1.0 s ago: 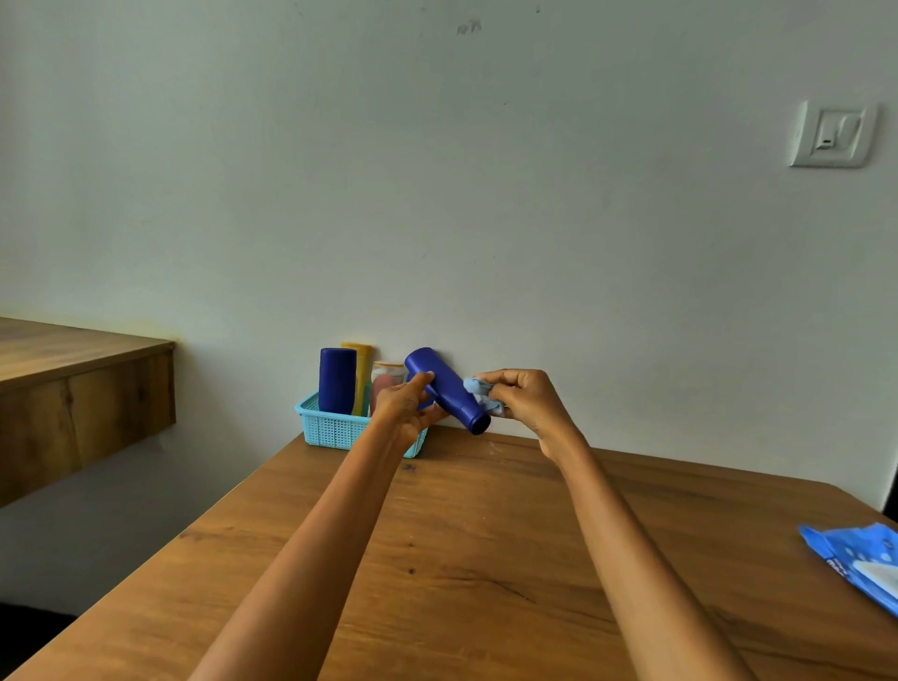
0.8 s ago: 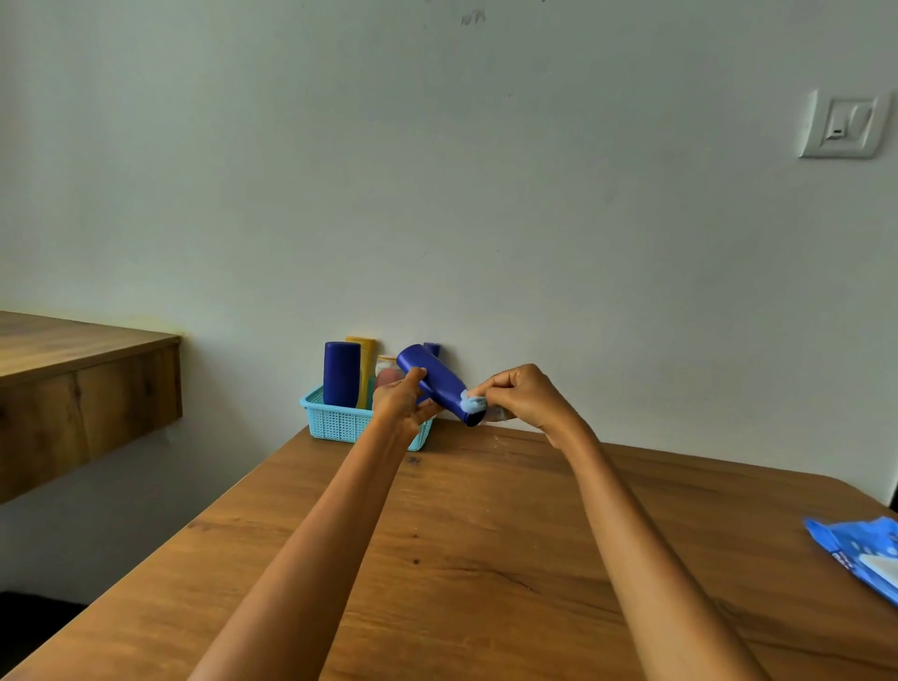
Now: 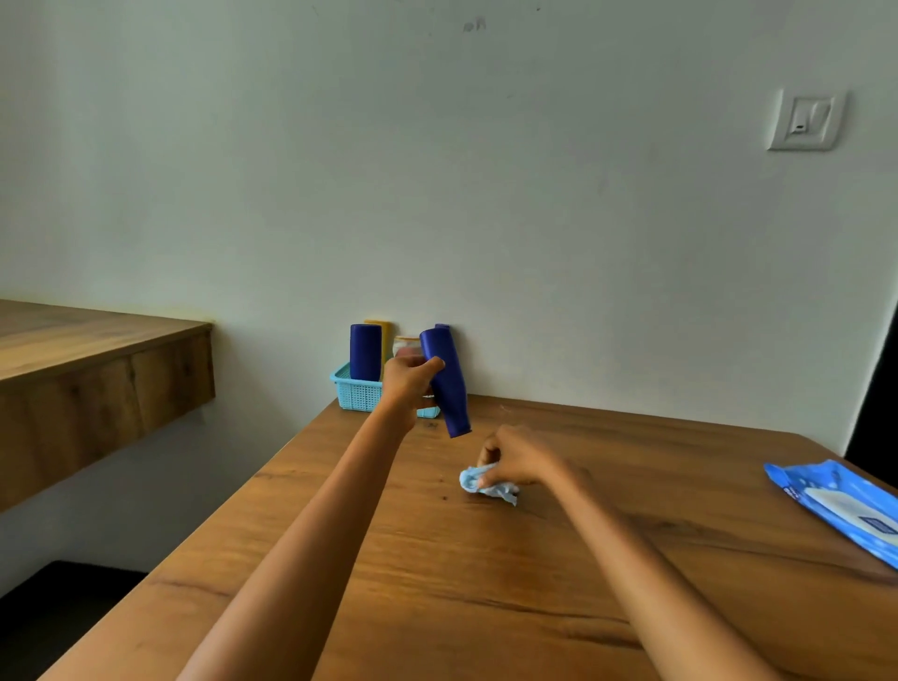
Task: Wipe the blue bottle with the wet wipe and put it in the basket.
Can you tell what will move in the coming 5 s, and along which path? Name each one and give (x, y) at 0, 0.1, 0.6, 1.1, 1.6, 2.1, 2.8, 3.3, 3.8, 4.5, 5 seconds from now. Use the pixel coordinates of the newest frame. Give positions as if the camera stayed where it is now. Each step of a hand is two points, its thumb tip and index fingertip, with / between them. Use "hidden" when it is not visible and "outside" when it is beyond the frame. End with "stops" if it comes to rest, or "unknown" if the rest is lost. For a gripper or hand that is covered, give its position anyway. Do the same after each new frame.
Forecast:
blue bottle: (446, 381) (442, 384) (442, 374) (419, 315) (410, 353) (403, 363) (408, 363) (403, 362) (403, 363) (410, 362) (413, 363)
left hand: (440, 363)/(435, 361) (438, 366)/(434, 363) (436, 360)/(437, 356) (408, 314)/(403, 309) (391, 356)/(393, 343) (388, 366)/(386, 352) (391, 361)/(385, 347) (388, 367)/(385, 349) (389, 365)/(388, 351) (392, 370)/(391, 350) (399, 370)/(404, 352)
right hand: (476, 482)/(476, 470) (473, 472)/(476, 479) (465, 365)/(466, 359) (426, 311)/(431, 303) (418, 349)/(419, 346) (414, 360)/(414, 357) (413, 361)/(418, 352) (407, 357)/(412, 352) (405, 365)/(413, 354) (417, 358)/(416, 358) (415, 368)/(423, 350)

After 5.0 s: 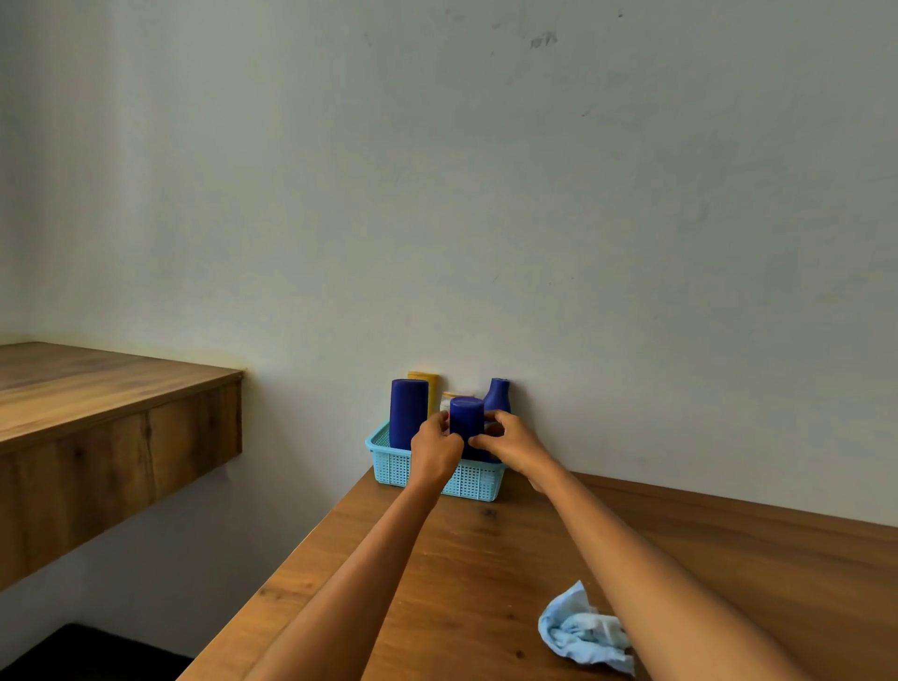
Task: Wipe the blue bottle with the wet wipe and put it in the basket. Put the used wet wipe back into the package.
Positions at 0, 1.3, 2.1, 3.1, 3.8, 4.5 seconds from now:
blue bottle: (467, 433) (491, 413) (462, 403) (495, 428) stops
crumpled light blue wet wipe: (584, 630) (584, 630) (584, 630) (584, 630) (584, 630) (591, 651)
left hand: (449, 440)/(455, 416) (496, 395)/(455, 381) (446, 401)/(422, 394) (477, 422)/(483, 415) (492, 431)/(491, 413) (584, 629)/(572, 583)
right hand: (470, 438)/(478, 413) (490, 401)/(502, 388) (470, 397)/(477, 405) (488, 426)/(508, 400) (510, 424)/(523, 414) (595, 650)/(572, 595)

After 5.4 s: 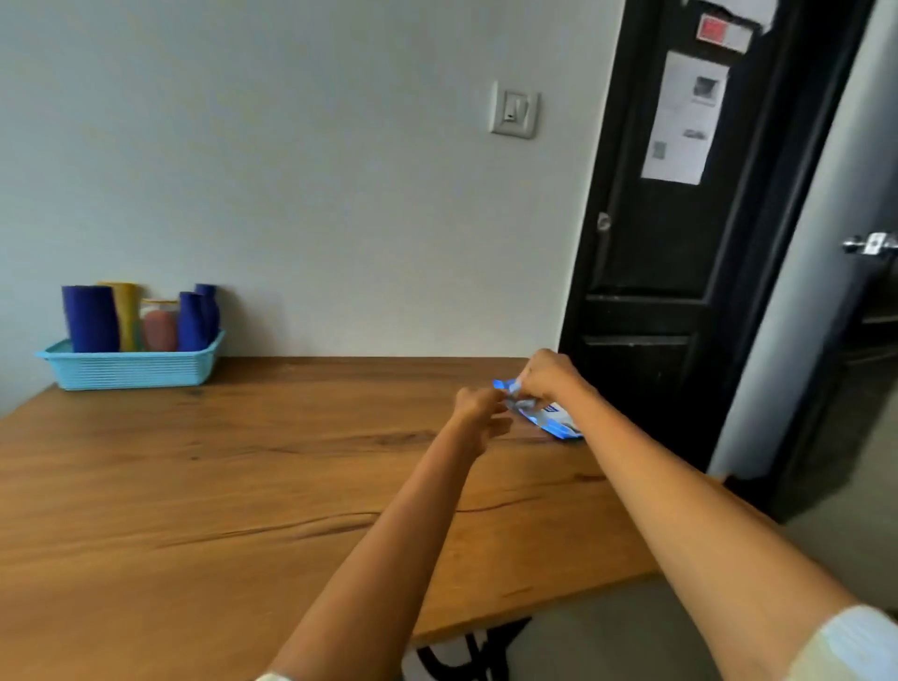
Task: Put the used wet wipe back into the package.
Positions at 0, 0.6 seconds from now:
crumpled light blue wet wipe: (516, 395) (646, 478)
left hand: (507, 401)/(510, 399) (620, 418)/(618, 442)
right hand: (510, 395)/(522, 390) (637, 457)/(646, 455)

